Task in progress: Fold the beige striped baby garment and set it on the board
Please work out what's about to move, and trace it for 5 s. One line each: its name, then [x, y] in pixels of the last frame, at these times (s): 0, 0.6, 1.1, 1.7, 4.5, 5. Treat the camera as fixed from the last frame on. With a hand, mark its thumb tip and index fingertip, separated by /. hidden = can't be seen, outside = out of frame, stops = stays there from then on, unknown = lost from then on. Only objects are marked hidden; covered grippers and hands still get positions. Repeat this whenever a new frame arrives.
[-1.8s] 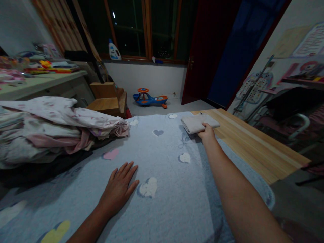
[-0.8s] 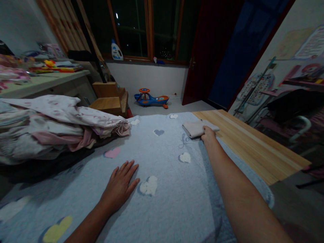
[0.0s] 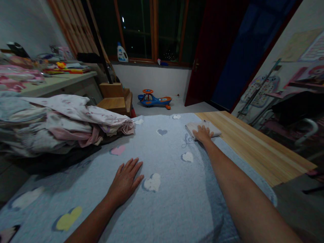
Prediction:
pale pink printed baby pants: [83, 111] [83, 111] [83, 111] [83, 111] hidden [158, 146]
left hand: [141, 175]/[142, 163] [141, 176]/[143, 163] [142, 177]/[143, 163] [135, 169]/[138, 158] [110, 145]/[118, 136] [144, 155]/[149, 150]
right hand: [194, 130]/[199, 126] [158, 143]/[161, 135] [158, 145]/[159, 140] [159, 145]/[160, 140] unknown

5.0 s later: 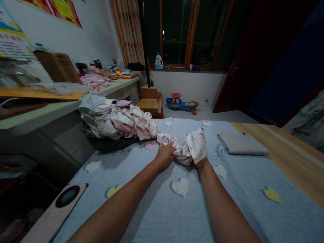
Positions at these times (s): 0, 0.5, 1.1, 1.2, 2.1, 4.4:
pale pink printed baby pants: [184, 150] [179, 160] [173, 163] [173, 164] [162, 166] [158, 159]
left hand: [172, 156]/[177, 152] [162, 167]/[163, 164] [149, 171]/[153, 156] [148, 173]/[153, 158] [131, 167]/[137, 160] [131, 161]/[128, 151]

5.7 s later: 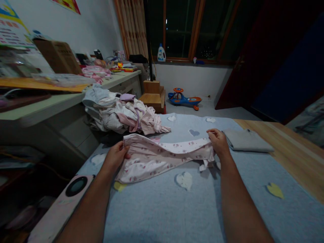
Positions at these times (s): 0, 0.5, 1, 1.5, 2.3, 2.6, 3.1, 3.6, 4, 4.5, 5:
pale pink printed baby pants: [162, 155] [161, 153] [161, 161] [158, 169] [156, 169] [155, 167] [157, 162] [159, 161] [160, 164] [160, 169] [160, 168]
left hand: [131, 146]/[131, 144] [113, 140]/[119, 142] [131, 147]/[128, 147] [123, 159]/[128, 146] [126, 160]/[133, 150] [124, 151]/[124, 146] [125, 153]/[128, 146] [129, 157]/[124, 144] [120, 164]/[124, 149] [121, 161]/[124, 157] [119, 158]/[121, 151]
right hand: [209, 134]/[207, 133] [203, 143]/[206, 149] [199, 152]/[199, 153] [194, 153]/[195, 157] [207, 172]/[206, 162] [212, 154]/[210, 151] [214, 144]/[216, 143] [221, 144]/[226, 139] [236, 144]/[238, 137] [231, 162]/[229, 156] [219, 159]/[218, 155]

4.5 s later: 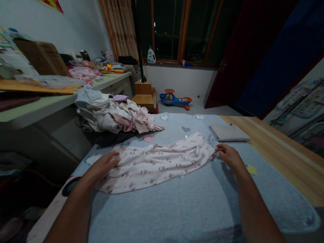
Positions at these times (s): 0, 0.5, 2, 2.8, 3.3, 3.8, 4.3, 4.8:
pale pink printed baby pants: [156, 163] [155, 163] [162, 165] [160, 161] [159, 161] [159, 163] [156, 163] [156, 163]
left hand: [118, 159]/[120, 156] [115, 156]/[116, 150] [134, 150]/[137, 147] [132, 145]/[130, 136] [131, 145]/[130, 141] [124, 147]/[118, 144] [117, 161]/[113, 152] [113, 163]/[113, 156]
right hand: [217, 151]/[215, 146] [208, 150]/[207, 148] [200, 139]/[199, 135] unknown

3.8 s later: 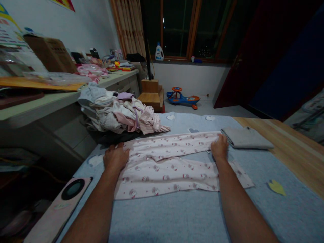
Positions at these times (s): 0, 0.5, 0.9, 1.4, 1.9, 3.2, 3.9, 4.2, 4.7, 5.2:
pale pink printed baby pants: [164, 167] [161, 167] [160, 168] [160, 168] [160, 175] [159, 176] [159, 182] [159, 178] stops
left hand: [128, 149]/[122, 145] [119, 163]/[116, 153] [115, 166]/[116, 157] [110, 169]/[114, 161] unknown
right hand: [214, 142]/[217, 133] [204, 145]/[202, 141] [222, 162]/[218, 159] [228, 165]/[226, 164] [241, 178]/[236, 175] [230, 180]/[228, 178] [208, 184]/[204, 176] [184, 199]/[179, 180] [215, 189]/[213, 176] [219, 155]/[215, 150]

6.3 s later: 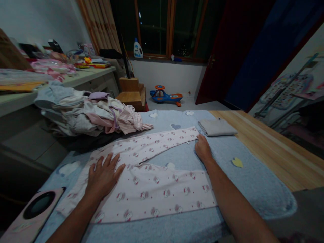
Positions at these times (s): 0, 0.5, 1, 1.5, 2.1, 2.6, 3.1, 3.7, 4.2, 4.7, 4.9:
right hand: [199, 143]/[196, 136] [197, 141]/[197, 135] [197, 141]/[198, 135] [195, 141]/[197, 138] [196, 140]/[198, 135] [199, 138]/[202, 133] [200, 138]/[202, 133] [198, 140]/[199, 137] [198, 140]/[199, 136] [208, 144]/[206, 142] [209, 146]/[207, 143]

